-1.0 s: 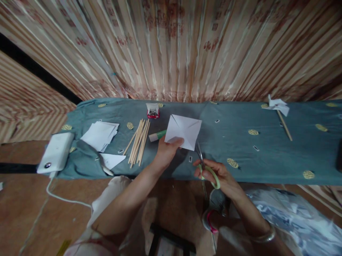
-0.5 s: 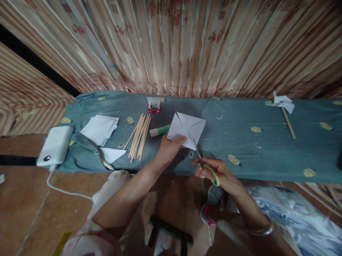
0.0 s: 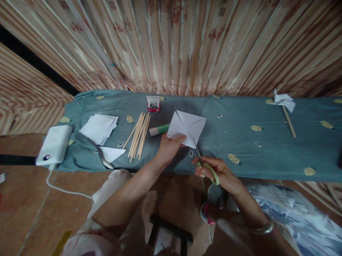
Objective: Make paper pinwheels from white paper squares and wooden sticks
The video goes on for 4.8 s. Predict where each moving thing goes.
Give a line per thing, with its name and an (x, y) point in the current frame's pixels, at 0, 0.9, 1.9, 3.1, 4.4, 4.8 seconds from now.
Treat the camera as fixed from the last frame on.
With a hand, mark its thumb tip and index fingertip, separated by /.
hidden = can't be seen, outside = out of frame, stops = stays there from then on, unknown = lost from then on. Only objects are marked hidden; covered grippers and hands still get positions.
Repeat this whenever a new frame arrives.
left hand: (187, 137)/(184, 132) (188, 137)/(185, 133) (188, 137)/(185, 132) (190, 140)/(187, 136) stops

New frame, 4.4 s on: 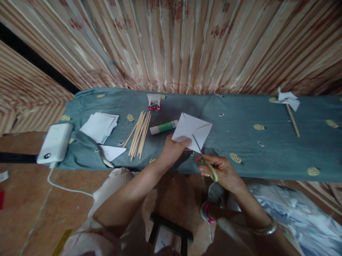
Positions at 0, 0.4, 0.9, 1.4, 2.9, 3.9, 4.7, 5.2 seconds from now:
white paper square with diagonal cuts: (192, 132) (192, 131) (191, 131) (183, 127) (181, 142) stops
green-handled scissors: (205, 161) (204, 160) (204, 161) (207, 166) (213, 141) (214, 145) stops
green and white glue stick: (165, 127) (165, 127) (165, 127) (165, 127) (163, 127) (185, 145) (188, 137) (190, 135)
white glue stick cap: (154, 130) (154, 130) (154, 130) (154, 130) (152, 131) (170, 154) (162, 144) (166, 134)
left hand: (193, 141)/(191, 137) (193, 140)/(191, 137) (193, 140)/(190, 137) (185, 135)/(181, 131) (158, 134)/(159, 126) (181, 153)/(184, 156) (170, 147)/(169, 143) (164, 137)/(172, 130)
right hand: (197, 168)/(196, 163) (196, 169)/(196, 163) (197, 169)/(195, 164) (200, 175)/(200, 168) (213, 147)/(220, 145) (183, 149)/(179, 145) (195, 133)/(188, 138) (196, 136)/(192, 136)

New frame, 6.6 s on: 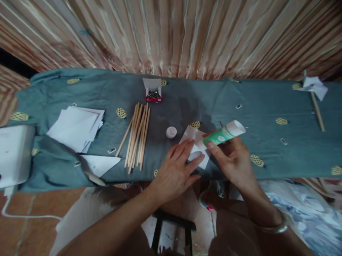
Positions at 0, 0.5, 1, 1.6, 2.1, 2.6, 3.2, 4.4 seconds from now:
green and white glue stick: (221, 136) (213, 135) (210, 135) (213, 135) (210, 136) (213, 134) (216, 133) (231, 132)
white glue stick cap: (172, 132) (172, 132) (172, 132) (172, 132) (172, 132) (172, 132) (172, 132) (187, 140)
right hand: (208, 143)/(210, 136) (200, 146)/(204, 136) (198, 146)/(203, 138) (200, 147)/(205, 138) (197, 147)/(201, 140) (199, 145)/(204, 137) (203, 143)/(207, 136) (236, 130)/(228, 132)

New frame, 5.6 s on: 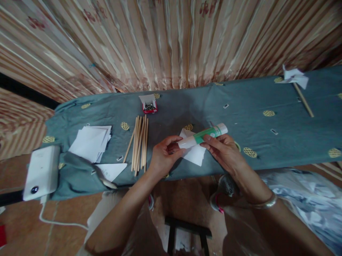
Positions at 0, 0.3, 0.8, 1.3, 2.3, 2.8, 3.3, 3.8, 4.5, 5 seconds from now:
green and white glue stick: (206, 134) (202, 137) (186, 136) (168, 131) stops
white glue stick cap: (185, 144) (183, 144) (170, 145) (158, 138) stops
left hand: (188, 150)/(183, 140) (187, 151)/(182, 141) (180, 145)/(177, 136) (172, 145)/(169, 132) (192, 161)/(193, 159) (193, 166)/(197, 159) stops
right hand: (204, 136)/(205, 137) (199, 138)/(200, 138) (190, 141)/(190, 137) (203, 155)/(196, 149) (203, 157)/(198, 151) (198, 157)/(197, 158) (197, 155)/(197, 157) (197, 155)/(197, 157) (198, 156)/(193, 153) (199, 159)/(191, 154)

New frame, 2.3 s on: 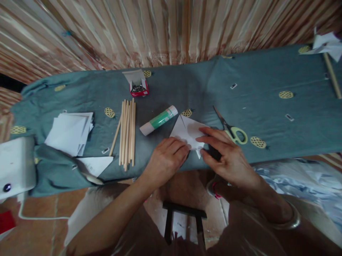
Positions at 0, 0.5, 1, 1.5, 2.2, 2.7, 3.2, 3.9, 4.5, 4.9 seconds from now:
left hand: (188, 154)/(189, 151) (189, 160)/(195, 152) (190, 157)/(193, 152) (189, 157)/(193, 153) (189, 157)/(194, 152) (189, 157)/(193, 153) (188, 156)/(192, 153) (182, 152)/(186, 148) (185, 150)/(186, 145) (188, 153)/(190, 146)
right hand: (202, 150)/(196, 142) (196, 149)/(194, 150) (194, 147)/(194, 149) (194, 147)/(194, 149) (195, 148)/(190, 144) (197, 151)/(187, 146) (199, 150)/(188, 145) (204, 140)/(201, 124) (200, 124)/(196, 114) (200, 125)/(195, 115)

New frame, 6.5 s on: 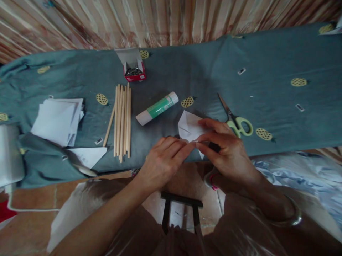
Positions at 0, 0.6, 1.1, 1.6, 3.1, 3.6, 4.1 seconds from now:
left hand: (187, 155)/(195, 146) (188, 154)/(193, 148) (189, 154)/(194, 148) (189, 152)/(194, 147) (190, 150)/(192, 147) stops
right hand: (197, 142)/(196, 145) (194, 141)/(197, 143) (194, 141)/(196, 143) (195, 141)/(196, 143) (196, 146)/(186, 139) stops

